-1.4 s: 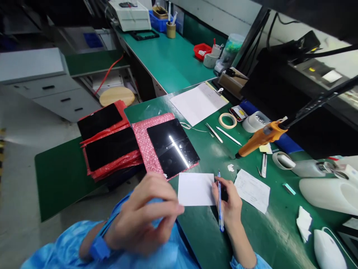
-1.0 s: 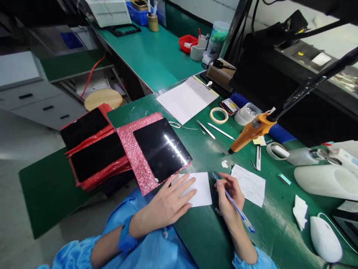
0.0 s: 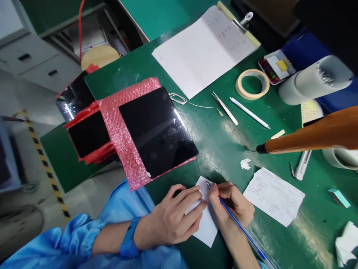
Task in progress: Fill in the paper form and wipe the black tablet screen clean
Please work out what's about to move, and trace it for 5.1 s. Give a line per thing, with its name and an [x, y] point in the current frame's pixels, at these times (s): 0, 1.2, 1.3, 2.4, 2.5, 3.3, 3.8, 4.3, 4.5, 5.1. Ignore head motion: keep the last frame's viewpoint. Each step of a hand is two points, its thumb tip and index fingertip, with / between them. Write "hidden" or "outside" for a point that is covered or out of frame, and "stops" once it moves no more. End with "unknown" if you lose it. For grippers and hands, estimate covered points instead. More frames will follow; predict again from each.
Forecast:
blue ballpoint pen: [238, 223] [244, 229] [245, 230] [250, 233] [251, 233] [251, 234] [253, 235] [254, 235] stops
right hand: [213, 184]/[219, 204] [217, 186]/[225, 208] [218, 186]/[225, 208] [219, 187]/[226, 211] [220, 188]/[227, 211] [219, 187]/[228, 211] [220, 187]/[229, 212] stops

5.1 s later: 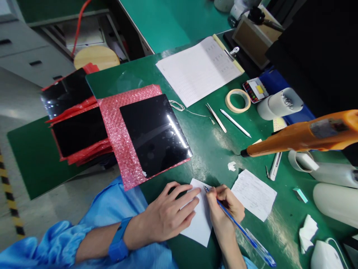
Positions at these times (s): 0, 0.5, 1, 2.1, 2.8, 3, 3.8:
blue ballpoint pen: [238, 226] [233, 224] [227, 220] [228, 222] [228, 223] [228, 223] [249, 220]
right hand: [212, 186]/[220, 207] [207, 188]/[213, 210] [203, 185]/[210, 205] [203, 184]/[211, 207] [203, 185]/[211, 206] [203, 185]/[211, 207] [221, 183]/[225, 203]

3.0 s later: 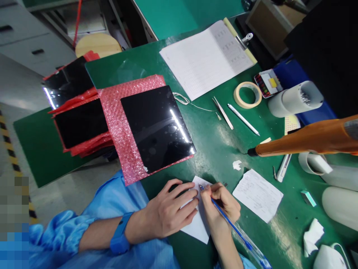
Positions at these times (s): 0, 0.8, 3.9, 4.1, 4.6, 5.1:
blue ballpoint pen: [232, 225] [254, 223] [254, 228] [255, 226] stops
right hand: [207, 184]/[215, 207] [226, 182]/[229, 203] [230, 185]/[232, 202] [229, 185]/[231, 201] stops

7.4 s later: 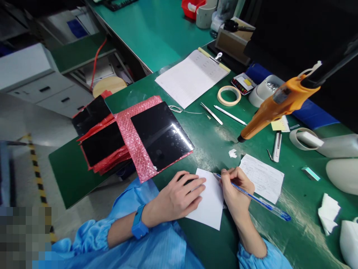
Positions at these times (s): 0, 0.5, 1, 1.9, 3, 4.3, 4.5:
blue ballpoint pen: [251, 197] [251, 197] [249, 196] [246, 201] [240, 199] [238, 199] [230, 195]
right hand: [222, 168]/[229, 184] [222, 168]/[229, 185] [222, 169]/[229, 185] [218, 172]/[225, 189] [213, 172]/[221, 189] [211, 172]/[219, 188] [206, 171]/[214, 187]

